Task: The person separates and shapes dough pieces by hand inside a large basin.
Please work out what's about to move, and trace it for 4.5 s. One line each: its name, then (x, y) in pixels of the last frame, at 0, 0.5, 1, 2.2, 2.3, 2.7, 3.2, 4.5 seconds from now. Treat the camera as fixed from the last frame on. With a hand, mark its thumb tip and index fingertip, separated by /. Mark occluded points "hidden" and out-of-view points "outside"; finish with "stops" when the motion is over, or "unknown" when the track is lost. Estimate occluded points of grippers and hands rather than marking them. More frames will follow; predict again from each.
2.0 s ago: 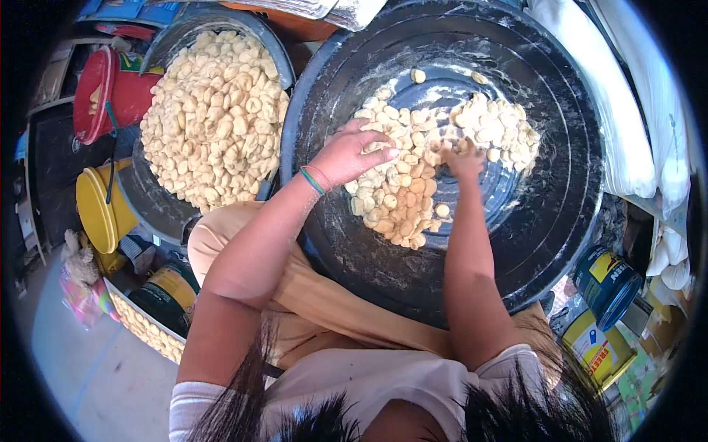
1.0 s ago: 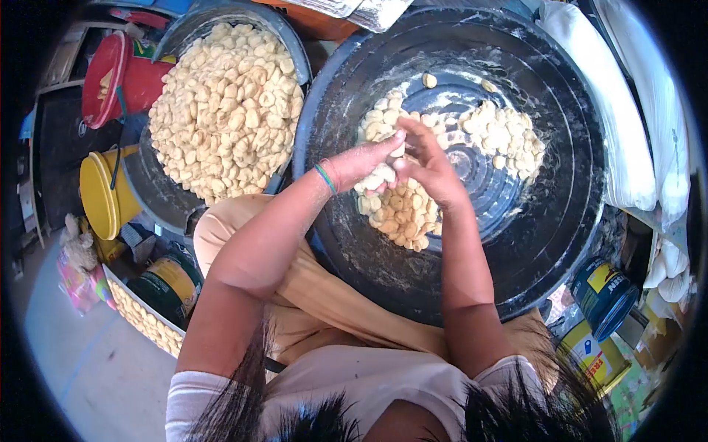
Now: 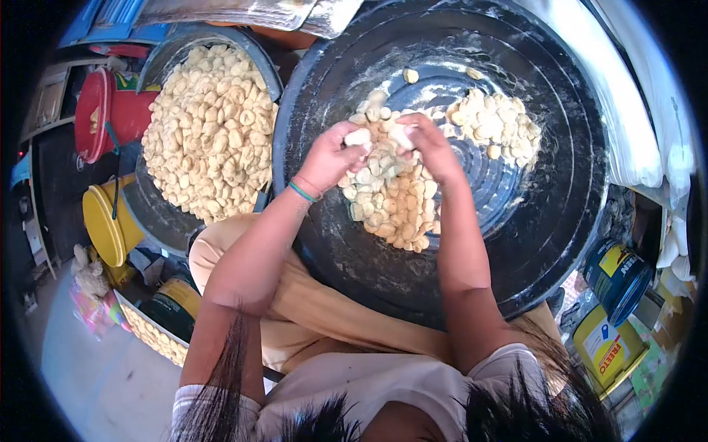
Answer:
clump of pale dough pieces: (472, 112) (470, 114) (388, 178) (370, 163) (373, 157) (376, 154) (374, 153) (360, 180)
left hand: (369, 151)/(367, 135) (374, 167)/(363, 142) (391, 175)/(391, 150) (367, 144)/(384, 138) (371, 145)/(382, 135) (369, 147)/(380, 134) (371, 136)/(369, 132) (382, 150)/(393, 157)
right hand: (405, 136)/(396, 121) (468, 126)/(463, 98) (390, 171)/(392, 147) (382, 166)/(389, 137) (395, 151)/(408, 129) (403, 154)/(403, 139) (409, 148)/(411, 133) (465, 138)/(467, 122)

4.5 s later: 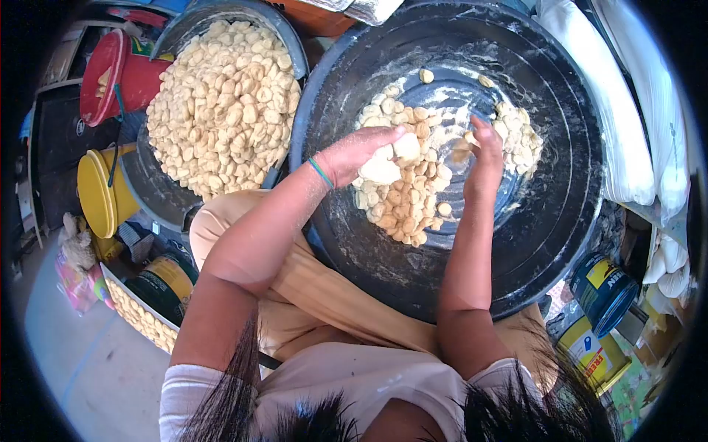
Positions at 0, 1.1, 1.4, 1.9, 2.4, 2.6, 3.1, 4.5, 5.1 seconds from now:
clump of pale dough pieces: (387, 160) (395, 141) (390, 137) (401, 139) (404, 141) (377, 132) (398, 139) hidden hidden
loose pile of dough pieces: (406, 193) (406, 193) (406, 193) (406, 193) (406, 193) (406, 193) (406, 193) (406, 193) (423, 155)
left hand: (407, 136)/(414, 145) (402, 138)/(395, 129) (385, 134)/(390, 122) (401, 144)/(400, 129) (391, 143)/(396, 135) (382, 129)/(389, 120) (403, 135)/(409, 130) (393, 133)/(394, 138) (390, 152)/(379, 142)
right hand: (480, 136)/(482, 122) (475, 132)/(471, 125) (473, 129)/(475, 123) (423, 135)/(427, 120) (498, 142)/(489, 137) (495, 135)/(489, 135) (400, 148)/(403, 124) (466, 140)/(484, 124) (367, 210)/(371, 180)

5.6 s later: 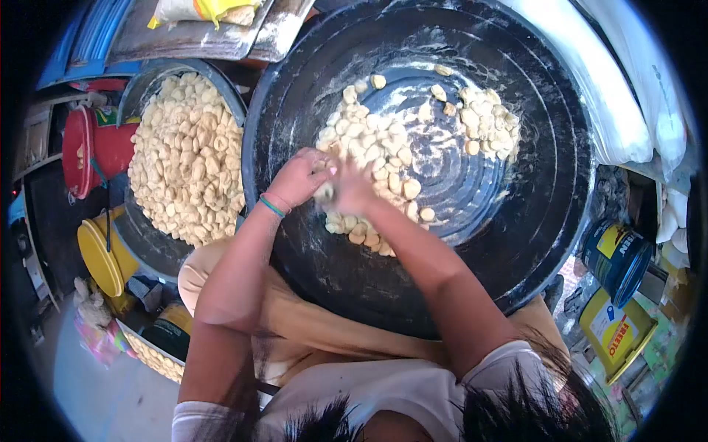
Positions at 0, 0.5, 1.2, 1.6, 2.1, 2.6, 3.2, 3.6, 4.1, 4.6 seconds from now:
large clump of pale dough pieces: (490, 129) (490, 129) (490, 129) (477, 123) (457, 141) (411, 179) (348, 180) (341, 198) stops
loose pile of dough pieces: (372, 166) (361, 172) (367, 175) (322, 286) stops
left hand: (334, 170)/(327, 161) (332, 164)/(325, 157) (293, 128)/(289, 115) (284, 122)/(280, 115) (286, 121)/(279, 119) (287, 123)/(280, 120) (333, 185)/(359, 154) (338, 198)/(366, 164) (344, 198)/(366, 170) (340, 204)/(367, 176)
right hand: (323, 200)/(326, 168) (328, 130)/(342, 108) (344, 195)/(334, 167) (477, 110)/(495, 105) (480, 138)/(492, 134) (411, 179)/(421, 160) (393, 148)/(391, 136) (388, 168)/(389, 146) (384, 171)/(387, 161) (371, 192)/(374, 164)

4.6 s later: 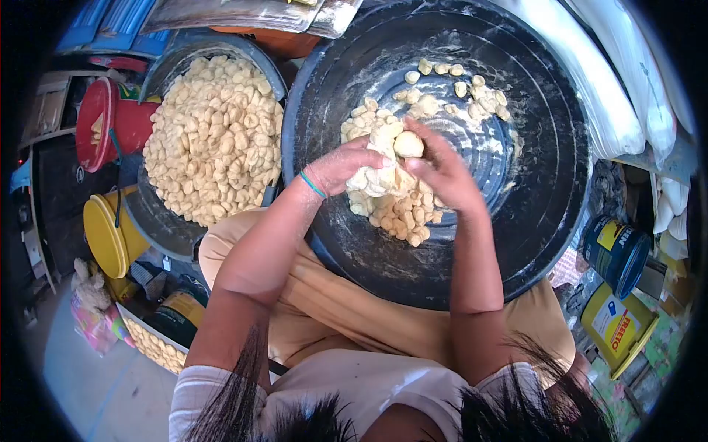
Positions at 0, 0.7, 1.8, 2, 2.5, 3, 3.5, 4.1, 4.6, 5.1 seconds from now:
large clump of pale dough pieces: (383, 161) (377, 171) (377, 168) (372, 163) (374, 156) (369, 165) (366, 153) (357, 129) (364, 142) (367, 126)
left hand: (386, 160)/(405, 143) (385, 130)/(405, 148) (385, 169)/(394, 152) (383, 165)/(395, 144) (373, 153)/(390, 122) (375, 163)/(394, 123) (371, 148)/(387, 110) (360, 129)/(362, 102) (362, 114)/(386, 111) (359, 108)/(385, 117)
right hand: (411, 153)/(412, 132) (401, 168)/(407, 141) (423, 140)/(429, 117) (411, 145)/(413, 128) (397, 150)/(400, 136) (414, 138)/(417, 119) (413, 142)/(401, 138) (404, 152)/(402, 139) (382, 161)/(388, 129) (382, 154)/(386, 127)

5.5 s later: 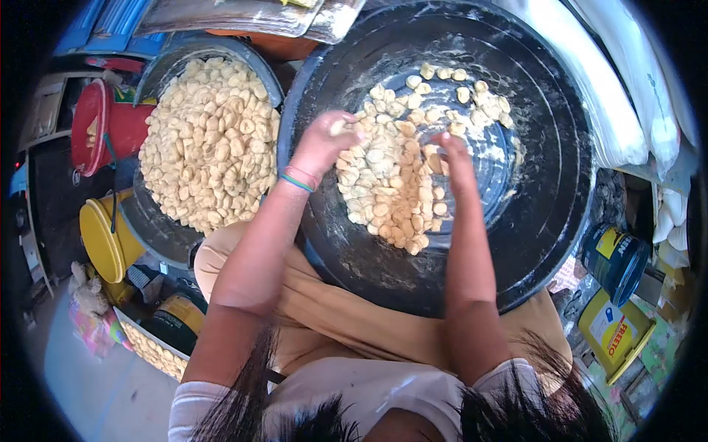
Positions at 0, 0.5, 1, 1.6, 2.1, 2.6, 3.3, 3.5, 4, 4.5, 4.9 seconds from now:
clump of pale dough pieces: (489, 108) (489, 108) (462, 113) (364, 158) (364, 174) (372, 180) (371, 173) (367, 169) (370, 183) stops
left hand: (362, 134)/(357, 122) (360, 145)/(356, 128) (383, 150)/(380, 139) (358, 130)/(390, 126) (350, 151)/(385, 152) (369, 178)/(402, 170) (369, 131)/(405, 141) (346, 114)/(397, 141) (385, 161)/(401, 157) (392, 164)/(400, 145) (390, 147)/(402, 150)
right hand: (441, 138)/(439, 133) (461, 110)/(470, 105) (469, 113)/(467, 101) (426, 153)/(428, 139) (386, 172)/(390, 157) (408, 155)/(408, 139) (403, 176)/(407, 147) (412, 168)/(415, 159) (386, 176)/(400, 159) (431, 141)/(437, 130) (423, 152)/(430, 125)

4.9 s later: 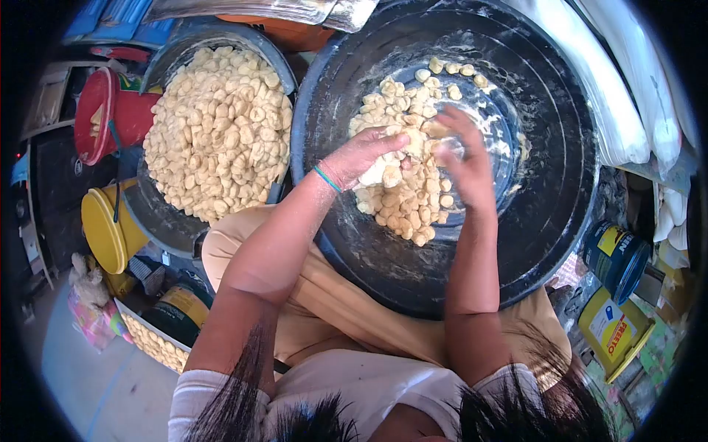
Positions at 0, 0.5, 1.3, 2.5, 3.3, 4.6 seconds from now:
clump of pale dough pieces: (385, 168) (384, 169) (384, 161) (400, 145) hidden hidden
loose pile of dough pieces: (404, 196) (404, 196) (404, 196) (404, 196) (399, 156) (400, 163)
left hand: (406, 135)/(416, 138) (398, 124)/(419, 140) (389, 169)/(406, 117) (406, 154)/(412, 144) (376, 150)/(370, 135) (373, 118)/(376, 112)
right hand: (439, 140)/(445, 114) (408, 149)/(416, 127) (413, 150)/(417, 128) (431, 147)/(434, 132) (406, 184)/(386, 186) (400, 130)/(409, 109)

